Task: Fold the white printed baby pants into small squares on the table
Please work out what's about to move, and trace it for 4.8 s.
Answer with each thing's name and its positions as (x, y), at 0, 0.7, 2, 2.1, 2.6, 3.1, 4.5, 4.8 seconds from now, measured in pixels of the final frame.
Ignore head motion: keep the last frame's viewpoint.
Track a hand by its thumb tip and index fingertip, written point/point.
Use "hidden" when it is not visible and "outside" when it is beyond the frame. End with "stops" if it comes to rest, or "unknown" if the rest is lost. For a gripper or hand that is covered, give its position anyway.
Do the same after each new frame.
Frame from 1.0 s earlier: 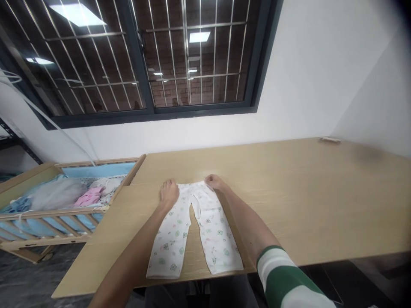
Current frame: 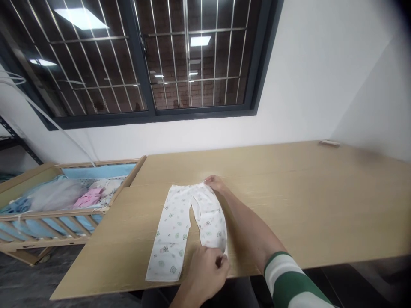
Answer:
white printed baby pants: (190, 222) (173, 231) (174, 229) (174, 229) (181, 224) (188, 236) (186, 212) (186, 212)
left hand: (221, 256)/(223, 272) (147, 272)/(149, 289) unknown
right hand: (204, 182)/(206, 180) (173, 182)/(173, 179) (171, 194)/(170, 185) (171, 194)/(170, 185) (182, 206)/(177, 201) (205, 286)/(193, 282) (178, 207)/(172, 199) (183, 195)/(180, 185)

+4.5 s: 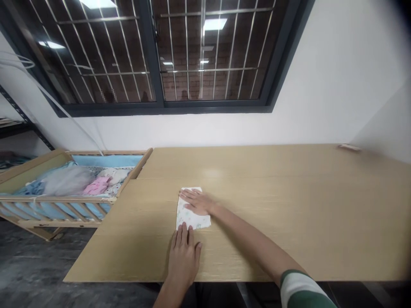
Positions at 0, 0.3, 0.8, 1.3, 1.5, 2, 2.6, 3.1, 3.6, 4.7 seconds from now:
white printed baby pants: (193, 212) (193, 212) (192, 208) (193, 198) (193, 197) (194, 192) (196, 194) stops
left hand: (197, 241)/(192, 226) (192, 238)/(193, 227) (177, 230)/(184, 227) (181, 192)/(183, 191) (183, 186)/(184, 187) (198, 199)/(194, 185) (193, 199)/(187, 184) (188, 200)/(193, 192) (191, 195)/(185, 192) (203, 213)/(202, 205)
right hand: (185, 206)/(179, 196) (189, 193)/(187, 183) (204, 231)/(198, 222) (206, 190)/(202, 193) (204, 185)/(203, 183) (191, 202)/(187, 190) (202, 194)/(203, 183) (209, 201)/(200, 190) (197, 182)/(200, 176) (198, 181)/(197, 175)

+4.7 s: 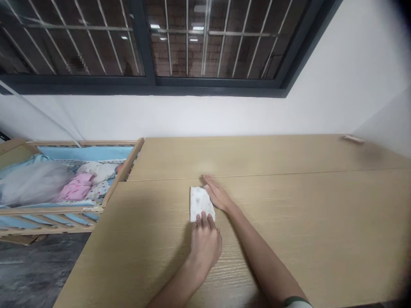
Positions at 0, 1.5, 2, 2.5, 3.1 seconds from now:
white printed baby pants: (202, 204) hidden outside outside (203, 233)

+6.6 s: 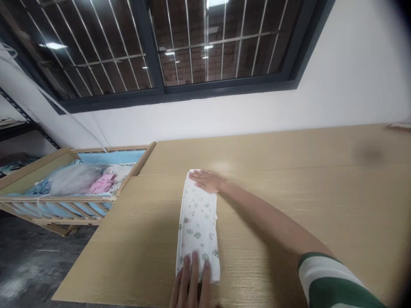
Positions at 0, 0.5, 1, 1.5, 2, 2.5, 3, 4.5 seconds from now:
white printed baby pants: (198, 222) (201, 217) (206, 231) (206, 208) (205, 201) (205, 201) (205, 198) (207, 191)
left hand: (219, 298)/(206, 259) (199, 274)/(202, 269) unknown
right hand: (195, 183)/(188, 176) (210, 274)/(205, 253) (232, 289)/(214, 291) (210, 182)/(208, 181) (193, 228)/(180, 216) (198, 188)/(192, 177) (219, 235)/(211, 214) (210, 202)/(208, 184)

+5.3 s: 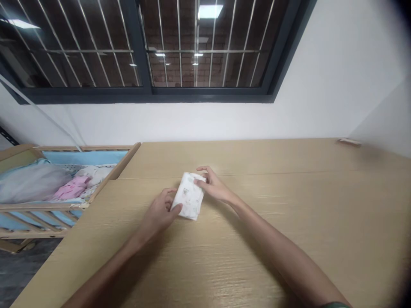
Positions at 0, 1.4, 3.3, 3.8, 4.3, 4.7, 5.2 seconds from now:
white printed baby pants: (189, 196) (190, 207) outside (159, 300) (189, 239) (189, 224) (189, 220)
left hand: (180, 204)/(179, 192) (188, 217)/(189, 218) unknown
right hand: (195, 182)/(196, 172) (190, 189)/(187, 177) outside (194, 225)/(194, 216) (206, 182)/(208, 179) (204, 177)/(205, 176) (207, 175)/(207, 174)

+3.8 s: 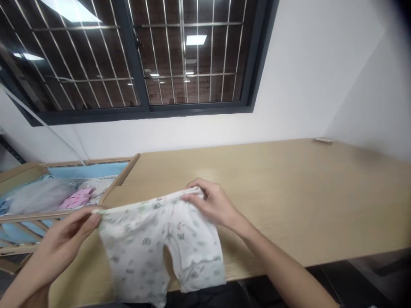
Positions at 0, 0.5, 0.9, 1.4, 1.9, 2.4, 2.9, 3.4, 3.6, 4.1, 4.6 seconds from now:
white printed baby pants: (164, 241) (186, 229) (186, 219) (186, 213) (185, 214) (171, 222) (168, 225) (168, 219) (168, 219) (168, 219) (180, 211)
left hand: (99, 214)/(108, 213) (162, 183)/(164, 186) (165, 178)/(165, 180) (232, 244)/(216, 244) (208, 243)/(207, 250) (150, 255)/(158, 254) (139, 248)/(140, 250) (166, 267)/(168, 250) (167, 268)/(167, 249) (186, 263)/(183, 245) (174, 252)/(179, 245)
right hand: (184, 195)/(185, 192) (199, 181)/(200, 178) (197, 177)/(198, 177) (199, 175)/(200, 174) (199, 175)/(199, 173) (175, 171)/(175, 167) (157, 180)/(157, 176) (152, 240)/(142, 225) (154, 211)/(150, 199) (170, 187)/(165, 181) (174, 226)/(173, 221)

